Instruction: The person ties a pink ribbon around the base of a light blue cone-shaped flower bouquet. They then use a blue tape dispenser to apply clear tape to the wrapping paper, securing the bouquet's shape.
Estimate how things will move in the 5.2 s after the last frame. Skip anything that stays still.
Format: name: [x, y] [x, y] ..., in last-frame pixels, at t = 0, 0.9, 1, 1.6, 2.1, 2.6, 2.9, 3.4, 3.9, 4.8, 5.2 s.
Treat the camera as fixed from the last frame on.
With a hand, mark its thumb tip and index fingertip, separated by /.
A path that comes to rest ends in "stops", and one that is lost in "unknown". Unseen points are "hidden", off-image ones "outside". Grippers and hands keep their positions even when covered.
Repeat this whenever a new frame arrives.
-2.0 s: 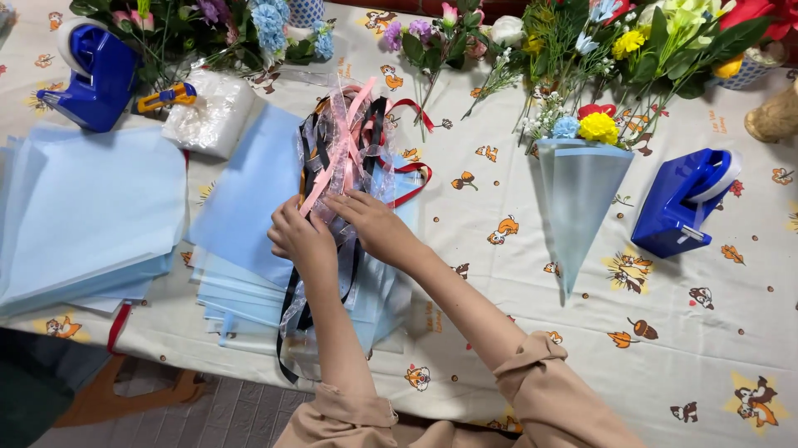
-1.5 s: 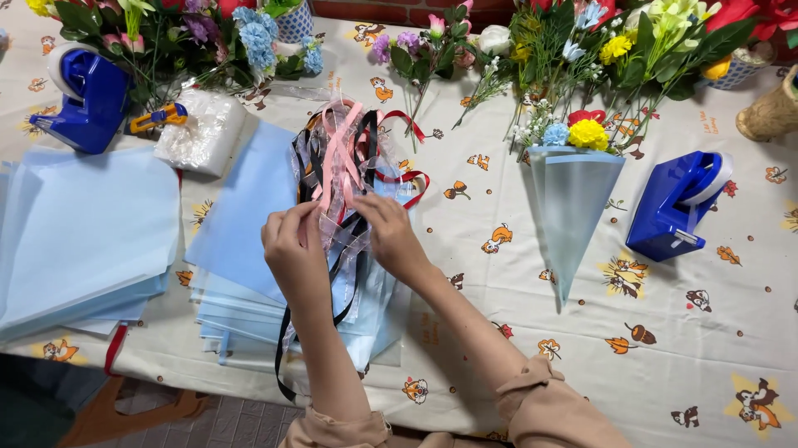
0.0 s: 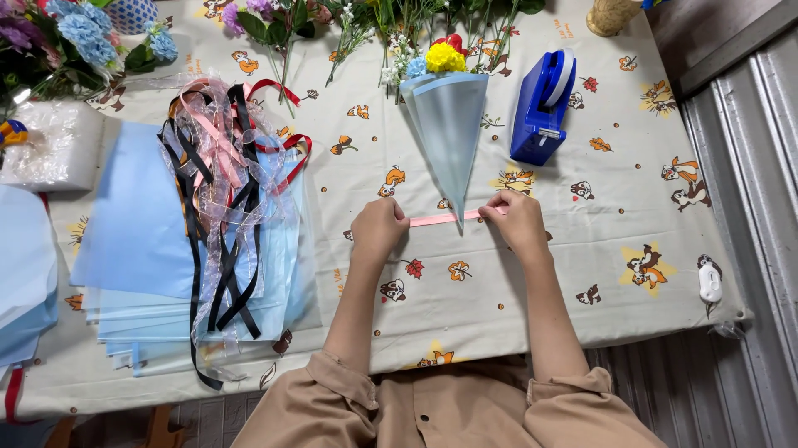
pink satin ribbon: [449, 218] [456, 208] [458, 210] [453, 189] [459, 158] [463, 156] [464, 155] [467, 158] [458, 161] [463, 174] [458, 174]
left hand: [405, 222]/[400, 224] [419, 193]/[420, 194] [423, 185]/[426, 189] [448, 187]/[457, 171] [454, 145]/[460, 147] [459, 140]/[466, 163] [463, 142]/[469, 165] [468, 157]/[476, 167] [455, 149]/[471, 152] [464, 175]/[458, 172] [462, 178]/[458, 175]
right hand: [482, 210]/[487, 210] [499, 180]/[500, 182] [501, 178]/[502, 179] [485, 174]/[480, 169] [486, 163]/[478, 150] [464, 159]/[467, 158] [463, 158]/[465, 157] [472, 142]/[476, 140] [475, 179]/[464, 175] [462, 186]/[469, 166] [467, 181]/[454, 163]

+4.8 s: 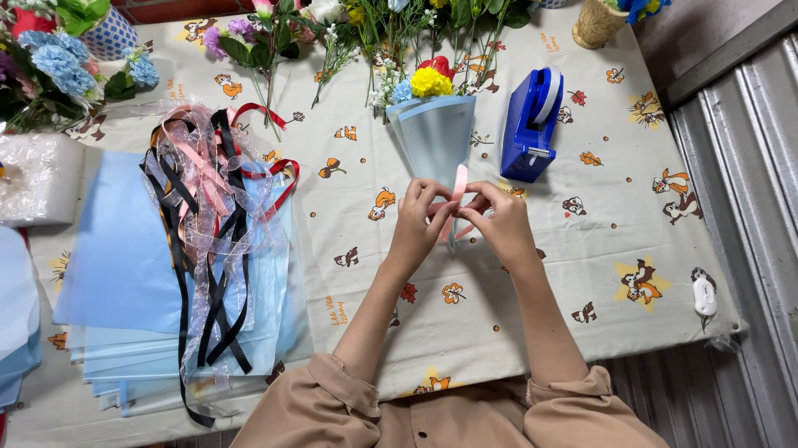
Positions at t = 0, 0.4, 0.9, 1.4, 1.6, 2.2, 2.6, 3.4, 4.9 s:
pink satin ribbon: [454, 204] [449, 205] [460, 221] [448, 219] [451, 222] [465, 215] [468, 215] [461, 232] [485, 216]
light blue cone-wrapped bouquet: [435, 137] [435, 137] [440, 138] [437, 134] [438, 134] [440, 121] [441, 122] [446, 129] [453, 120]
left hand: [455, 202]/[449, 198] [453, 206]/[449, 201] [399, 202]/[401, 205] [449, 224]/[440, 215] [452, 231]/[447, 220] [452, 227]/[454, 220] [450, 231]/[453, 228] [461, 239]/[444, 210] [481, 222]/[479, 218]
right hand: [453, 212]/[460, 192] [458, 208]/[445, 191] [515, 188]/[506, 182] [461, 222]/[463, 221] [473, 223]/[462, 224] [478, 204]/[475, 210] [486, 195]/[483, 206] [475, 219]/[480, 213] [488, 213]/[492, 214]

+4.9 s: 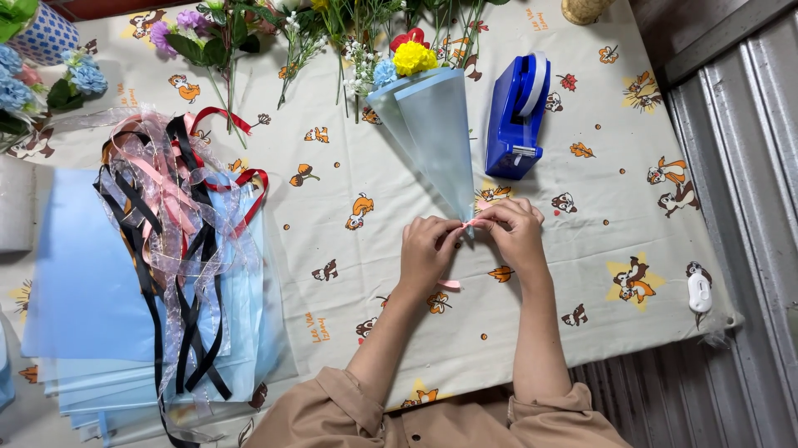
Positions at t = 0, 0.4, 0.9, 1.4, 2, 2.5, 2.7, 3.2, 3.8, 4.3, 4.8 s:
pink satin ribbon: [468, 224] [466, 224] [468, 224] [465, 229] [453, 230] [417, 244] [418, 243] [420, 242] [418, 233] stops
light blue cone-wrapped bouquet: [429, 121] [427, 119] [434, 121] [426, 126] [422, 125] [413, 140] [414, 138] [411, 135] stops
left hand: [463, 231]/[462, 226] [461, 231]/[461, 227] [462, 232]/[462, 229] [437, 226]/[441, 209] [443, 229]/[451, 225] [412, 243]/[412, 237] [413, 241]/[412, 237] [420, 247]/[415, 243] [412, 236]/[409, 233] stops
right hand: [470, 221]/[475, 222] [468, 221]/[473, 221] [470, 217]/[477, 216] [475, 218]/[484, 216] [459, 229]/[465, 228] [419, 255]/[427, 245] [420, 253]/[429, 242] [425, 245]/[432, 243] [421, 244]/[427, 231] [433, 234]/[443, 233] [438, 233]/[441, 232]

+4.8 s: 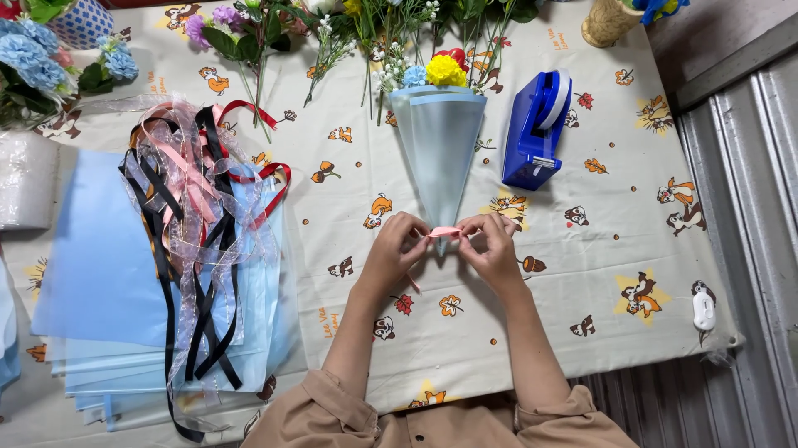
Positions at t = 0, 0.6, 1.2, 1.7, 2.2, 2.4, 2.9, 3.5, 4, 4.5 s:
pink satin ribbon: [444, 231] [451, 240] [458, 238] [457, 236] [433, 233] [436, 232] [434, 234] [433, 238] [431, 220] [465, 214]
left hand: [432, 239]/[430, 234] [447, 253]/[445, 235] [427, 238]/[427, 229] [388, 216]/[388, 219] [361, 207]/[358, 204] [345, 204]/[333, 195] [328, 206]/[311, 200] [337, 211]/[314, 202] [342, 184]/[322, 171] [431, 191]/[430, 183]
right hand: [460, 236]/[464, 235] [468, 232]/[466, 218] [498, 219]/[498, 204] [538, 203]/[527, 199] [553, 206]/[536, 214] [562, 204]/[538, 210] [550, 203]/[543, 196] [559, 209]/[557, 197] [570, 189]/[571, 187] [508, 200]/[513, 194]

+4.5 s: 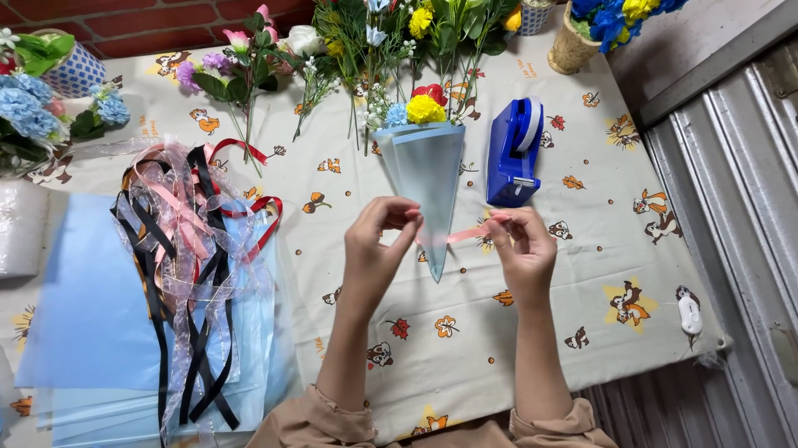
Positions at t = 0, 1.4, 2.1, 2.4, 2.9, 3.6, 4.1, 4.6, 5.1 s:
left hand: [418, 218]/[416, 210] [475, 252]/[467, 253] [450, 214]/[448, 245] [453, 227]/[450, 232] [459, 242]/[456, 238] [392, 226]/[409, 237] [381, 226]/[392, 236] [443, 256]/[433, 249] [446, 259]/[440, 255]
right hand: [491, 222]/[496, 216] [444, 218]/[451, 201] [460, 233]/[458, 229] [451, 248]/[457, 220] [451, 237]/[443, 218] [485, 225]/[478, 213] [509, 217]/[506, 201] [456, 251]/[456, 248] [466, 245]/[464, 247]

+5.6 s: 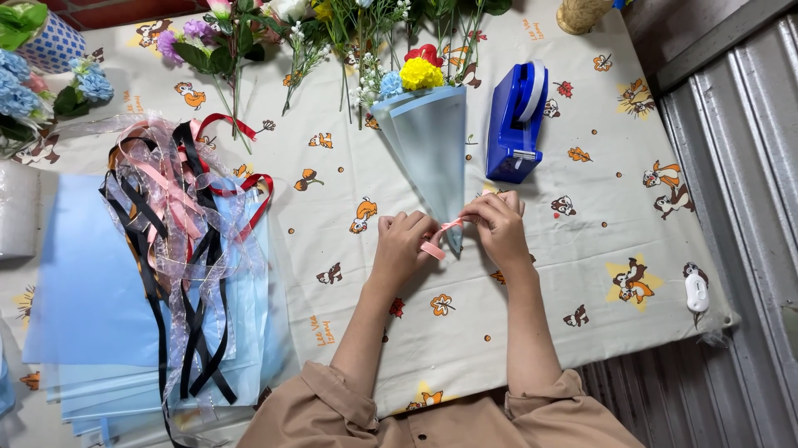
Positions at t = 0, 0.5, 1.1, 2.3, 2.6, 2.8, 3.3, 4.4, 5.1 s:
left hand: [443, 234]/[436, 233] [448, 237]/[440, 229] [449, 236]/[438, 233] [458, 240]/[446, 252] [461, 247]/[448, 260] [464, 252]/[451, 266] [408, 262]/[411, 247] [442, 229]/[441, 231] [453, 235]/[446, 243]
right hand: [461, 213]/[461, 216] [465, 214]/[456, 220] [458, 218]/[461, 220] [471, 200]/[478, 204] [474, 194]/[482, 201] [474, 190]/[483, 200] [462, 217]/[472, 216] [453, 230]/[454, 224] [466, 201]/[472, 211]

